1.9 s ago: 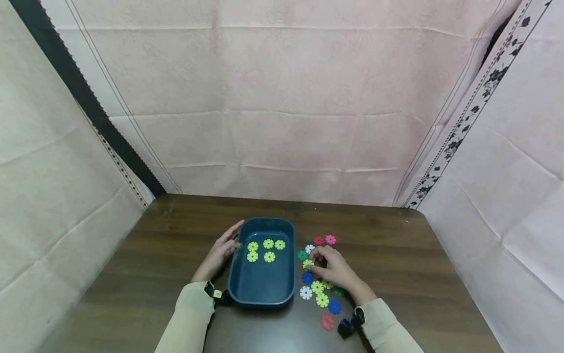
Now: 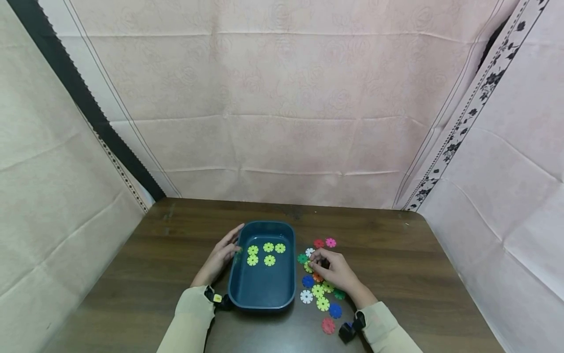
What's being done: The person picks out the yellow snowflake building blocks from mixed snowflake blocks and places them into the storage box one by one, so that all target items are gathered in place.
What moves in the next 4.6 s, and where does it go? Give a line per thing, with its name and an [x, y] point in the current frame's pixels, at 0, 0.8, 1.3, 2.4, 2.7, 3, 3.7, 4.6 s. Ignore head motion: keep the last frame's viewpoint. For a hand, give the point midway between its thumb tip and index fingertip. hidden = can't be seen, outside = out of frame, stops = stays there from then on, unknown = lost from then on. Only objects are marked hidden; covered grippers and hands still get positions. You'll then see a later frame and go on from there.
yellow snowflake block: [308, 267] [295, 250] [282, 258] stops
right hand: [308, 264] [292, 246] [275, 256] [270, 252] [272, 253] [273, 255] [282, 252] [344, 268]

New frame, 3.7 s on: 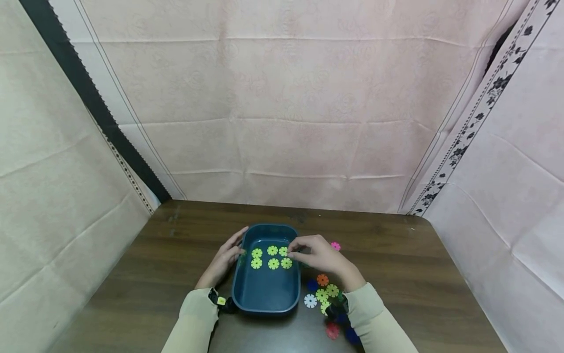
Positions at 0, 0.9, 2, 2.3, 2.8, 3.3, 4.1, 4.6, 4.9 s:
yellow snowflake block: [350, 288] [350, 288] [350, 286] [350, 286] [352, 284] [353, 282] [314, 261] [274, 261] [258, 271]
right hand: [287, 255] [349, 272] [349, 286] [349, 286] [351, 285] [352, 279] [315, 259] [272, 259] [256, 266]

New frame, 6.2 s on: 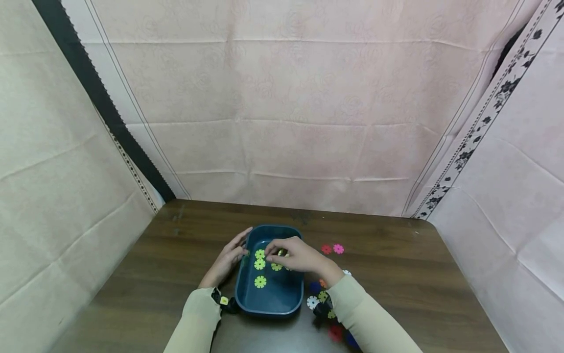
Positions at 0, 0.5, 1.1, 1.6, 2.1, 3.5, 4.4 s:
yellow snowflake block: [335, 292] [335, 292] [335, 292] [335, 292] [335, 292] [339, 289] [329, 280]
right hand: [265, 257] [297, 252] [331, 278] [335, 290] [333, 292] [338, 287] [329, 277]

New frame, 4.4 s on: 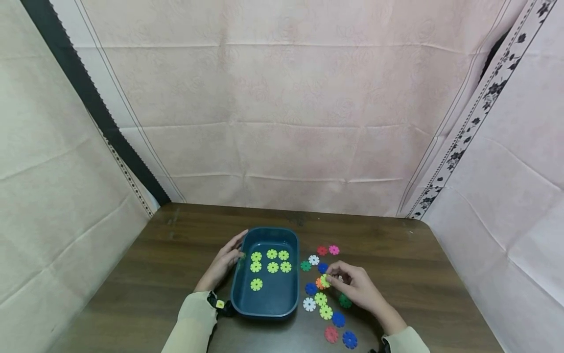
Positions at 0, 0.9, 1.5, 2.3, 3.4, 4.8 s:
yellow snowflake block: [325, 280] [268, 285] stops
right hand: [325, 278] [265, 282] [265, 281] [267, 277] [319, 283] [319, 298]

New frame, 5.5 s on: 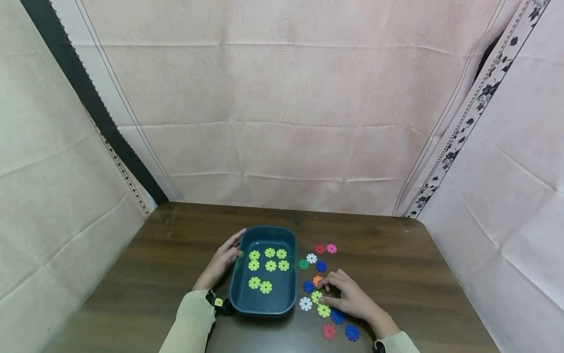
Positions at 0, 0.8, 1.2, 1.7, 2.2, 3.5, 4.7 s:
yellow snowflake block: [316, 296] [318, 296] [321, 291] [313, 279] [283, 270] [280, 286] [280, 286]
right hand: [317, 296] [318, 295] [319, 291] [312, 276] [282, 268] [273, 280] [316, 262]

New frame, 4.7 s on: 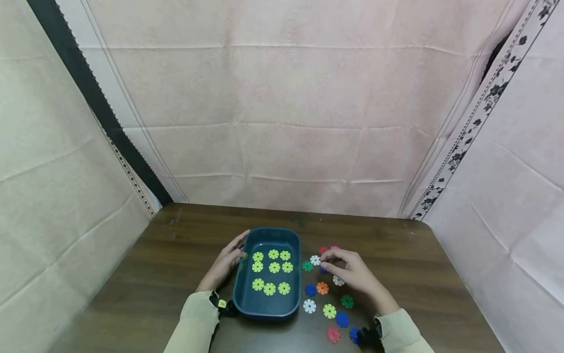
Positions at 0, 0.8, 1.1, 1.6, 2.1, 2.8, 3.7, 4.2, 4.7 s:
yellow snowflake block: [330, 311] [330, 311] [330, 311] [328, 309] [330, 306] [332, 303] [302, 279] [269, 272] [268, 275]
right hand: [320, 264] [343, 292] [333, 303] [328, 303] [329, 307] [331, 301] [302, 276] [264, 268] [261, 273]

